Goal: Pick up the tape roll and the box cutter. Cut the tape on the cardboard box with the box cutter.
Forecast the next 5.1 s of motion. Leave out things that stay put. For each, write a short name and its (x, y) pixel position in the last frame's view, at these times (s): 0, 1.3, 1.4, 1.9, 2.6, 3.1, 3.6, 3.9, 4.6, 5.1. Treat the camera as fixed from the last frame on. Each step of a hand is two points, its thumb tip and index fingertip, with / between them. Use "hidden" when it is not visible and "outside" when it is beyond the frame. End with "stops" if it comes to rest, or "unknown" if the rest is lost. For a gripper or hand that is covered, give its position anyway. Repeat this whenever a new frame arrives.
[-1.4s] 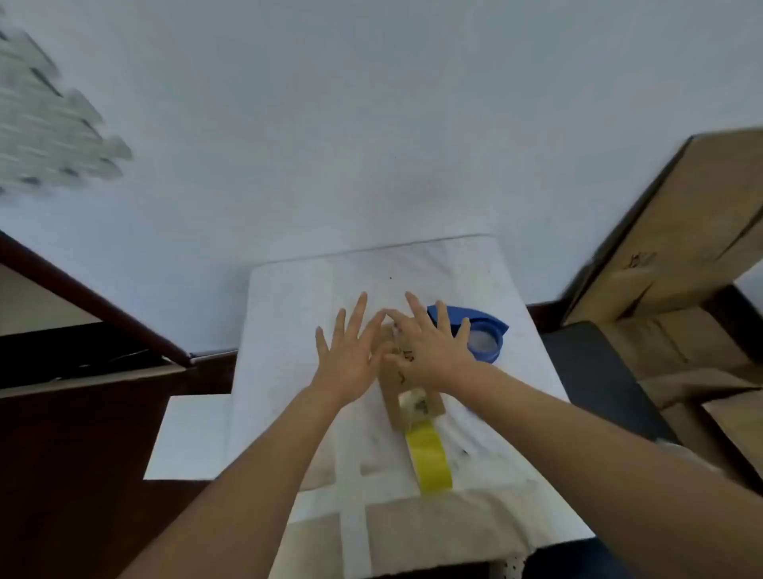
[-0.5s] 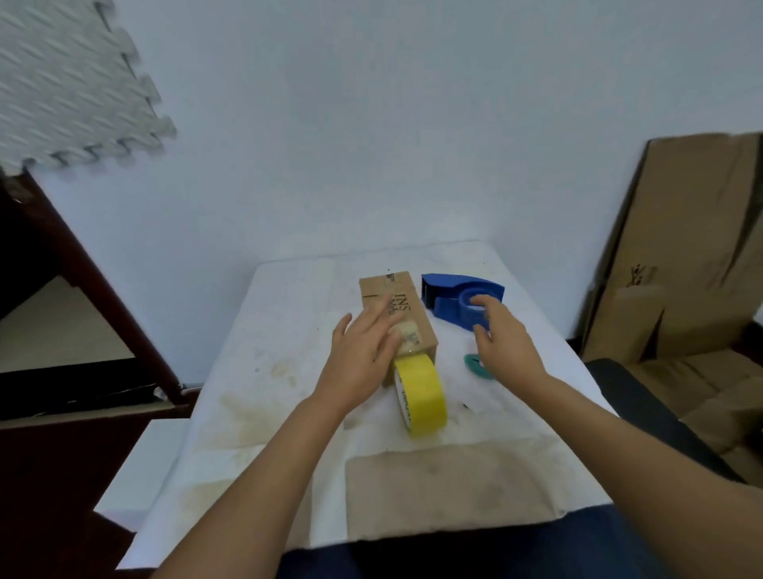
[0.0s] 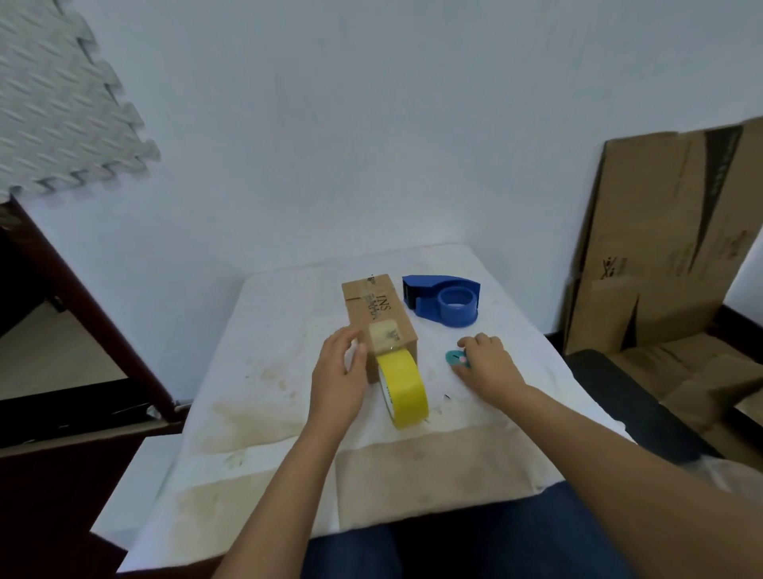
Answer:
yellow tape roll: (402, 388) (380, 395) (380, 395) (381, 394) (379, 436) (383, 434) (381, 426) stops
small teal box cutter: (457, 357) (404, 322) (404, 322) (406, 324) (406, 324) (407, 324) (406, 322) (404, 323) (445, 327) (432, 352)
small cardboard box: (379, 320) (390, 325) (389, 326) (389, 328) (386, 335) (389, 332) stops
left hand: (359, 343)/(362, 328) (379, 357)/(399, 375) (379, 356)/(399, 376) (385, 356)/(400, 378) (390, 383)/(395, 408) (392, 384)/(400, 403) (392, 378)/(398, 392) (391, 369)/(399, 382) stops
right hand: (456, 359)/(462, 343) (389, 337)/(385, 328) (387, 340)/(382, 330) (387, 345)/(382, 333) (388, 346)/(383, 332) (383, 349)/(383, 330) (381, 357)/(383, 332) (383, 360)/(383, 332) (440, 326)/(435, 308) (431, 352)/(414, 352)

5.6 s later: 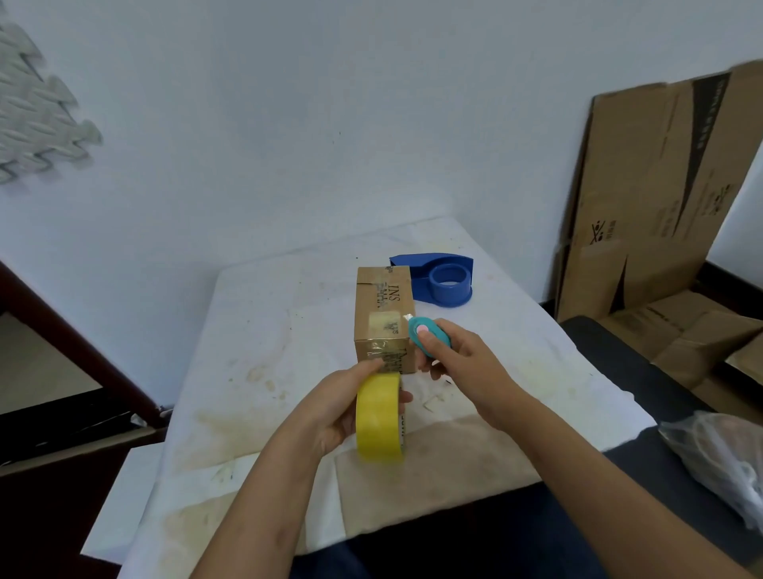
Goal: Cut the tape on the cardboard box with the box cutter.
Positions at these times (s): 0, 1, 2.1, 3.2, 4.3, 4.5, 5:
yellow tape roll: (380, 417) (380, 416) (379, 416) (365, 402) (490, 360) (499, 342) (514, 337)
small teal box cutter: (428, 335) (393, 351) (388, 354) (403, 309) (502, 323) (496, 308) (462, 342)
left hand: (382, 358)/(396, 371) (385, 365)/(397, 365) (388, 364)/(400, 368) (370, 360)/(373, 359) (463, 338)/(469, 319) (427, 330)/(434, 312) (330, 322)/(354, 310)
right hand: (420, 328)/(411, 345) (386, 353)/(389, 348) (398, 357)/(403, 356) (401, 307)/(386, 297) (481, 316)/(479, 311) (488, 307)/(488, 306) (451, 342)/(451, 335)

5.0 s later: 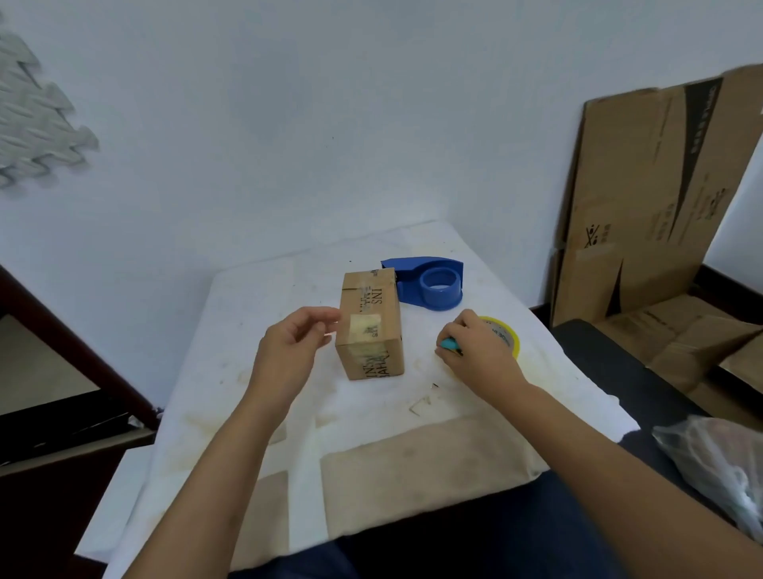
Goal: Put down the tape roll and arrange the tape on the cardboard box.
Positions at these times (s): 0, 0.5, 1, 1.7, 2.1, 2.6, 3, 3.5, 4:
yellow tape roll: (498, 340) (479, 344) stops
small teal box cutter: (449, 345) (407, 312) (403, 318) (401, 320) (401, 320) (400, 320) (401, 320) (480, 290) (488, 343)
left hand: (316, 325)/(340, 313) (340, 341)/(362, 317) (338, 329)/(364, 307) (385, 342)/(375, 333) (383, 358)/(377, 326) (390, 353)/(374, 328) (370, 352)/(377, 330) (382, 353)/(386, 316) (438, 361)/(442, 313)
right hand: (438, 345)/(439, 338) (390, 310)/(378, 308) (384, 319)/(376, 317) (382, 319)/(374, 316) (382, 318)/(376, 316) (383, 319)/(376, 317) (381, 316)/(376, 315) (460, 282)/(453, 289) (479, 345)/(467, 335)

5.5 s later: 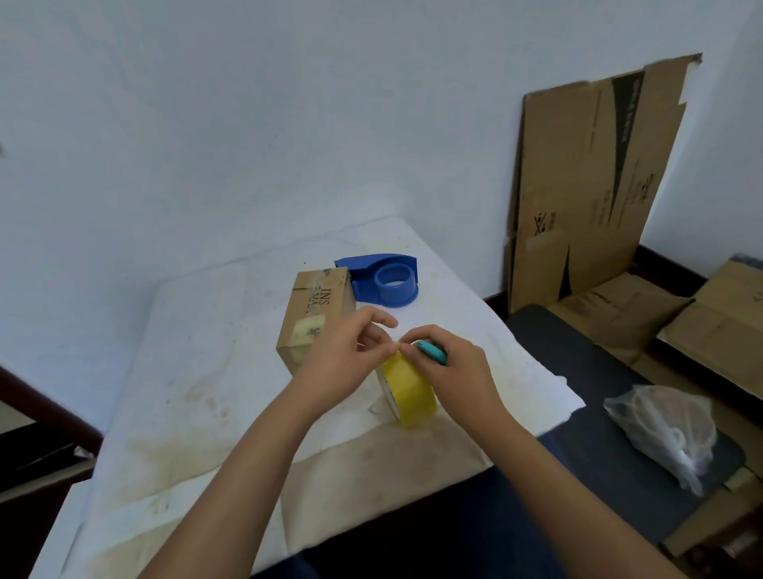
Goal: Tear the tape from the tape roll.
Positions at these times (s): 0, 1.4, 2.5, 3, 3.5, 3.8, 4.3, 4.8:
yellow tape roll: (407, 388) (400, 382) (400, 379) (400, 379) (402, 379) (404, 379) (401, 377) (403, 361)
small teal box cutter: (430, 351) (426, 352) (430, 324) (430, 327) (422, 327) (423, 324) (426, 325) (428, 342)
left hand: (396, 339)/(397, 326) (389, 336)/(389, 338) (382, 340)/(379, 333) (379, 342)/(385, 323) (380, 341)/(383, 330) (381, 338)/(385, 335) stops
right hand: (405, 345)/(401, 340) (397, 344)/(398, 333) (400, 322)/(407, 316) (402, 327)/(393, 322) (400, 326)/(394, 319) (398, 326)/(395, 327) (397, 324)/(395, 321) (392, 342)/(415, 364)

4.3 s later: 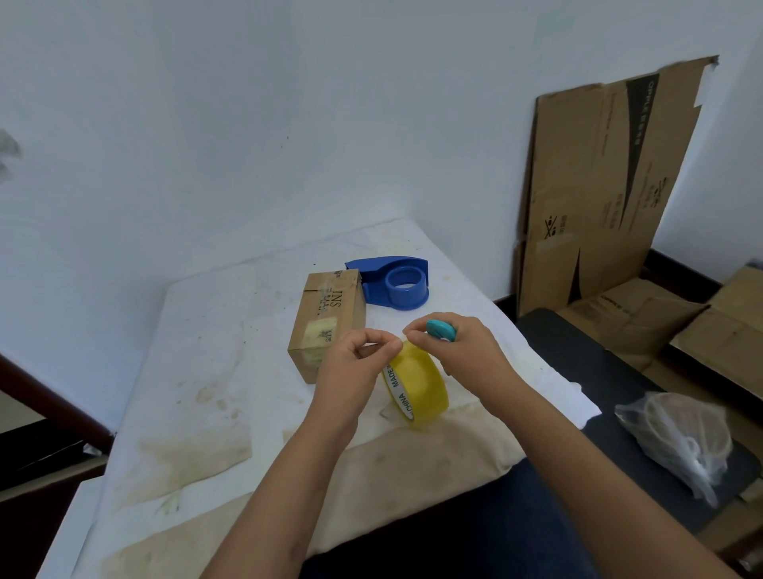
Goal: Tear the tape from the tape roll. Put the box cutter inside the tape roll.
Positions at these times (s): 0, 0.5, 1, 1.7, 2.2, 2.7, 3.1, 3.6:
yellow tape roll: (415, 382) (416, 366) (413, 366) (407, 365) (422, 371) (403, 325) stops
small teal box cutter: (440, 330) (441, 347) (440, 349) (447, 354) (447, 346) (411, 348) (431, 288) (396, 315)
left hand: (397, 337)/(398, 339) (395, 337)/(395, 338) (393, 337)/(394, 335) (385, 330)/(388, 324) (383, 343)/(409, 337) (344, 342)/(338, 307) (352, 328)/(339, 303) (350, 326)/(338, 295)
right hand: (411, 328)/(408, 324) (406, 346)/(428, 368) (404, 351)/(429, 372) (407, 354)/(407, 361) (417, 349)/(427, 357) (408, 344)/(406, 342) (428, 264)/(419, 291) (406, 307)/(397, 302)

